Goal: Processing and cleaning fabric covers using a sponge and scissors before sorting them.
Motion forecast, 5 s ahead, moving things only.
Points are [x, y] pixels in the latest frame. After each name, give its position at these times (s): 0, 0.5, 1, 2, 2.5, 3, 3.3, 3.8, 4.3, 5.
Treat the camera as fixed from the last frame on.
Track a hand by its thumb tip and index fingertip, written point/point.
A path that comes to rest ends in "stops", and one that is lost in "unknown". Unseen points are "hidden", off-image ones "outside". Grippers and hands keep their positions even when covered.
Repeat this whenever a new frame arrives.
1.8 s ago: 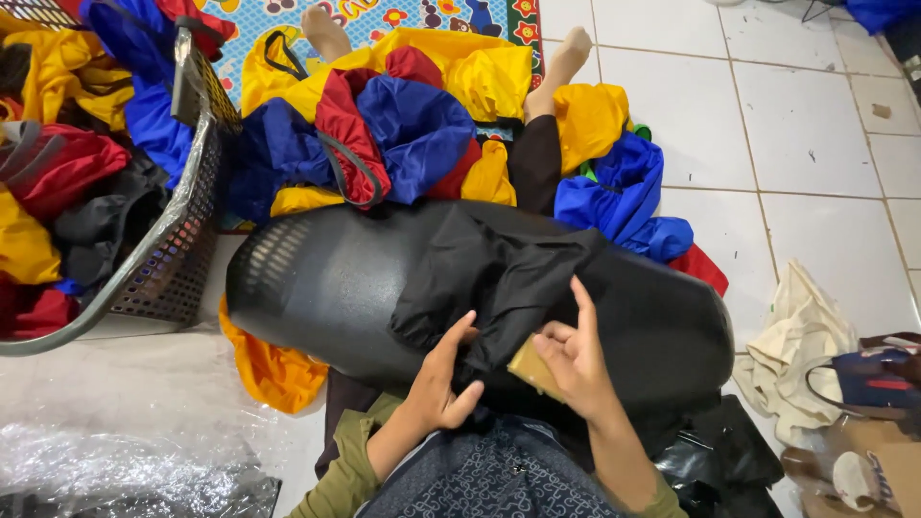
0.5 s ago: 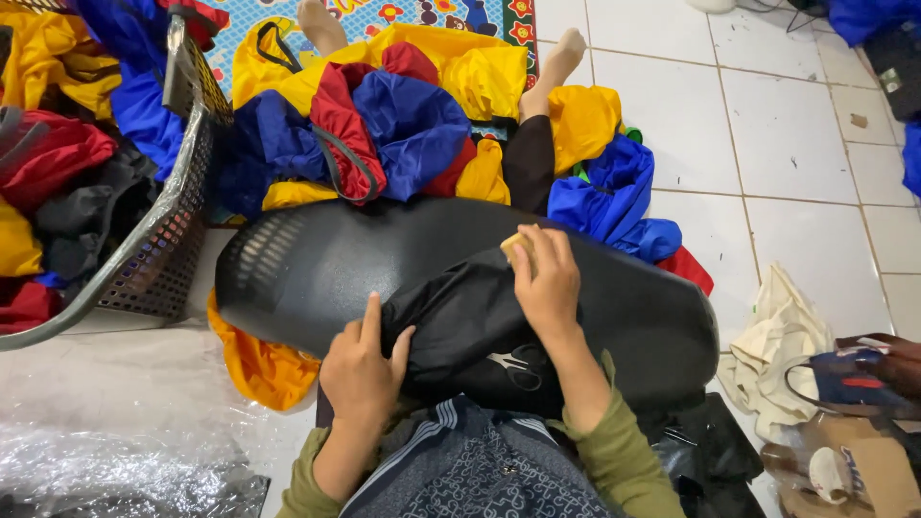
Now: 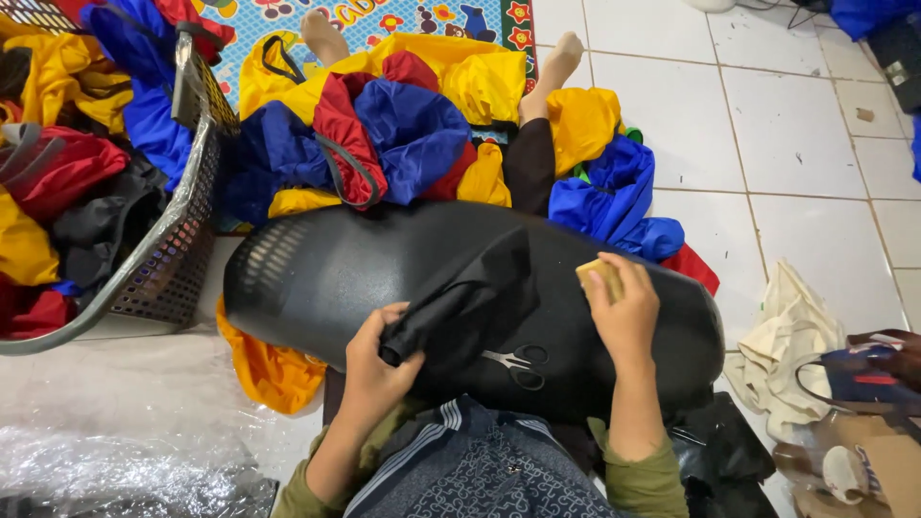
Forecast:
black fabric cover: [463, 305] [498, 301] [504, 293] [484, 301] [494, 321] [493, 311] [494, 306] [500, 312] [494, 296] [466, 277]
yellow sponge: [599, 279] [493, 293] [475, 282] [582, 314] [599, 322] [599, 322] [599, 322] [596, 312] [477, 321] [594, 310]
black-handled scissors: [515, 364] [515, 364] [515, 364] [515, 364] [517, 339] [512, 355] [509, 365] stops
left hand: [421, 347]/[406, 332] [489, 377]/[497, 365] [490, 371]/[496, 361] [474, 366]/[481, 349] [484, 443]/[483, 326] [472, 313]/[447, 273] [464, 301]/[437, 263] [465, 307]/[451, 276] [463, 304]/[450, 278] [438, 342]/[451, 326]
right hand: [592, 273]/[601, 256] [494, 306]/[487, 292] [470, 301]/[462, 285] [568, 331]/[576, 292] [511, 371]/[498, 343] [513, 338]/[527, 309] [505, 381]/[512, 374] [589, 334]/[608, 293] [480, 325]/[479, 306] [592, 300]/[608, 283]

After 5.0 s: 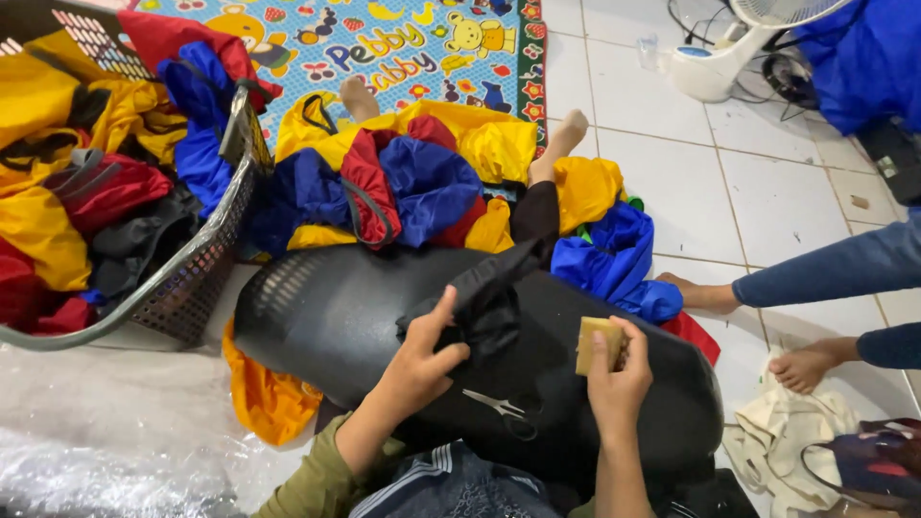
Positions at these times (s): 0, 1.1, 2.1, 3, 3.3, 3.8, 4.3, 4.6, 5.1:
black fabric cover: [478, 305] [457, 332] [496, 330] [499, 342] [499, 346] [522, 349] [517, 345] [535, 346] [561, 329]
yellow sponge: [597, 345] [457, 342] [512, 400] [496, 423] [499, 427] [506, 432] [519, 418] [557, 417] [566, 410]
clear plastic bag: hidden hidden hidden [135, 460] [118, 448] [419, 338] [403, 304] [419, 312] [415, 317]
left hand: [446, 365]/[461, 350] [470, 394]/[461, 393] [476, 368]/[475, 368] [229, 495]/[182, 479] [161, 474]/[119, 459] [384, 403]/[419, 354] [419, 371]/[442, 335] [371, 384]/[415, 359] [481, 370]/[485, 324]
right hand: [596, 337]/[611, 322] [460, 357]/[466, 340] [532, 373]/[518, 360] [511, 356]/[516, 345] [508, 360]/[513, 347] [519, 366]/[526, 356] [516, 368]/[523, 355] [549, 358]/[546, 354] [586, 338]/[585, 321]

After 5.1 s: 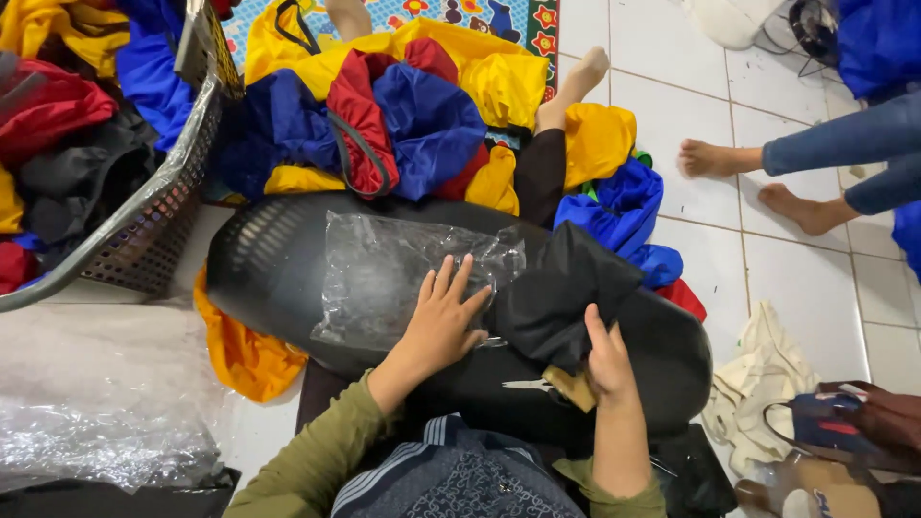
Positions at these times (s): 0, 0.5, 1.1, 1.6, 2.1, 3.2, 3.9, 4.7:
black fabric cover: [566, 298] [593, 300] [535, 321] [504, 321] [424, 307] [427, 325] [490, 314] [474, 307]
yellow sponge: [570, 387] [573, 390] hidden hidden [594, 391] stops
clear plastic bag: [410, 281] [410, 303] [401, 311] [405, 313] [406, 308] [442, 328] [487, 343] [470, 321]
left hand: [480, 337]/[485, 290] [473, 359]/[523, 322] [497, 327]/[502, 282] [507, 341]/[500, 289] [514, 350]/[509, 288] [440, 376]/[457, 328] [431, 339]/[446, 310] [416, 368]/[431, 341]
right hand: [592, 310]/[590, 290] [603, 308]/[676, 291] [535, 339]/[569, 329] [540, 349]/[569, 307] [532, 305]/[468, 315] [559, 353]/[575, 276] [516, 383]/[544, 382] [536, 376]/[523, 375]

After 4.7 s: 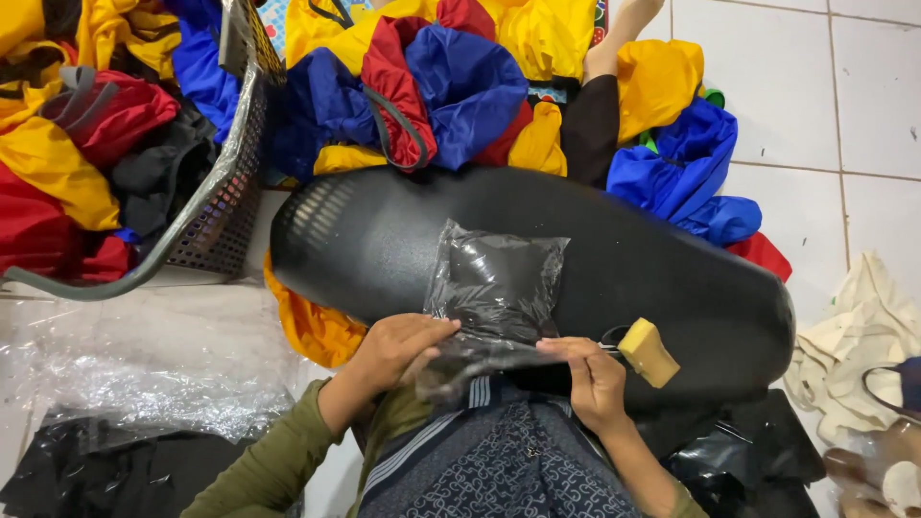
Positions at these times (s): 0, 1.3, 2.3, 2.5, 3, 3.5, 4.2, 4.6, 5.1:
black fabric cover: [497, 285] [489, 278] [482, 266] [481, 264] [482, 283] [456, 317] [478, 326] [555, 335] [645, 344]
clear plastic bag: [494, 299] [489, 278] [481, 263] [480, 261] [482, 283] [452, 316] [478, 329] [556, 340] [645, 345]
black plastic mailer bag: hidden hidden hidden hidden hidden hidden [149, 494] [153, 354] [447, 265]
left hand: [440, 349]/[454, 321] [508, 311]/[514, 260] [495, 294]/[495, 255] [493, 293]/[493, 255] [486, 316]/[472, 253] [226, 375]/[140, 406] [137, 517]/[146, 508] [174, 394]/[185, 362] [510, 313]/[509, 261]
right hand: [567, 353]/[553, 352] [497, 319]/[520, 272] [467, 289]/[478, 240] [469, 289]/[478, 241] [471, 265]/[472, 225] [461, 280]/[465, 239] [492, 280]/[495, 248] [610, 297]/[617, 258] [721, 323]/[717, 300]

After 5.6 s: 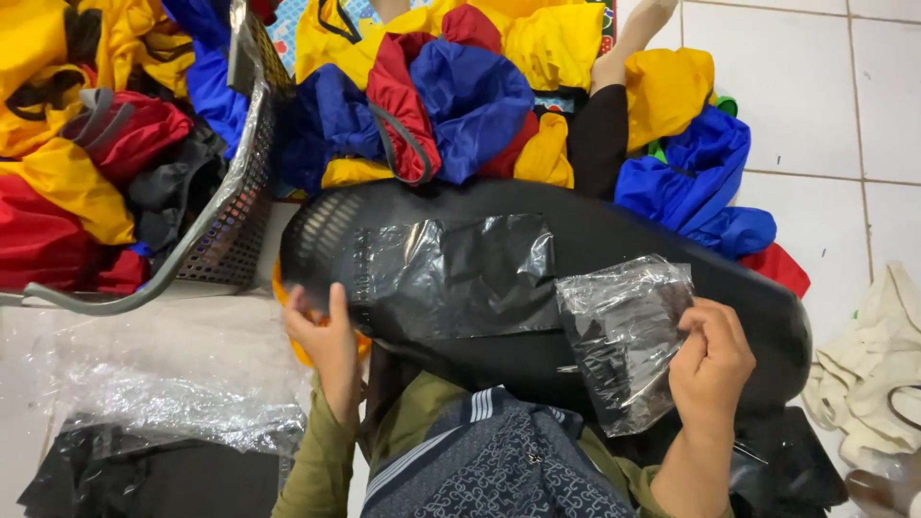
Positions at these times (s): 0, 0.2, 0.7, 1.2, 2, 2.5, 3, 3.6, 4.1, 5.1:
black fabric cover: [626, 342] [624, 335] [626, 345] [646, 341] [586, 345] [547, 373] [535, 371] [546, 355] [535, 340] hidden
clear plastic bag: [626, 342] [624, 335] [626, 347] [646, 341] [586, 346] [547, 376] [535, 374] [546, 358] [535, 346] hidden
black plastic mailer bag: [455, 276] [456, 271] [436, 270] [392, 210] [482, 235] [518, 249] [495, 253] [490, 249] [503, 252] [469, 240]
left hand: [338, 293]/[300, 289] [376, 318]/[370, 322] [358, 311]/[353, 311] [494, 327]/[488, 312] [520, 297]/[521, 292] [535, 312]/[550, 305] [511, 358]/[517, 320] [538, 356]/[529, 302] [538, 364]/[541, 305] [537, 375]/[538, 309]
right hand: [698, 339]/[682, 328] [695, 335]/[672, 312] [693, 344]/[676, 322] [689, 331]/[706, 321] [620, 333]/[628, 310] [565, 316]/[565, 316] [555, 326]/[562, 312] [564, 411]/[542, 380] [543, 352]/[534, 330] [518, 346]/[505, 324]

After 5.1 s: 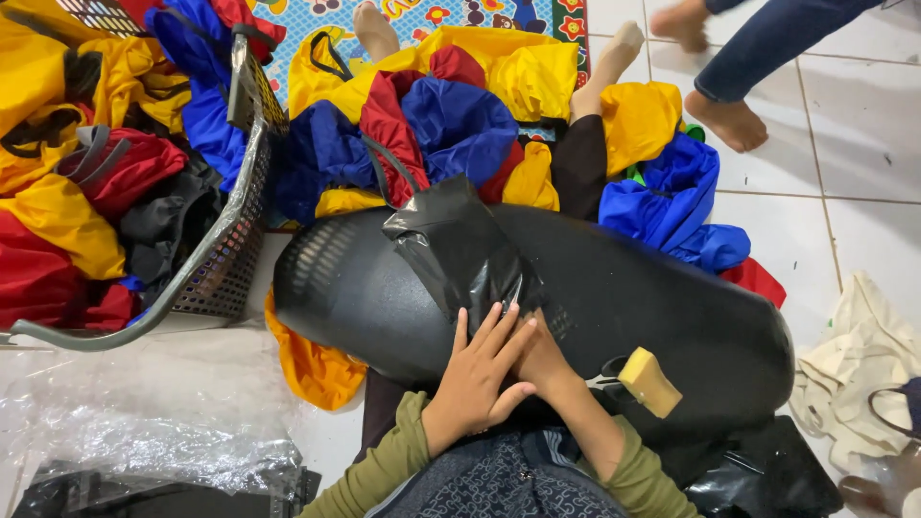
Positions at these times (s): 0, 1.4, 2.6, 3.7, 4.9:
black plastic mailer bag: [463, 259] [503, 297] [510, 286] [503, 276] [502, 279]
left hand: [535, 386]/[532, 322] [485, 350]/[506, 333] [546, 346]/[561, 329] [524, 317]/[504, 260] [519, 320]/[502, 262]
right hand: [513, 362]/[500, 340] [523, 348]/[523, 313] [536, 306]/[539, 325] [486, 312]/[497, 262] [486, 323]/[512, 264]

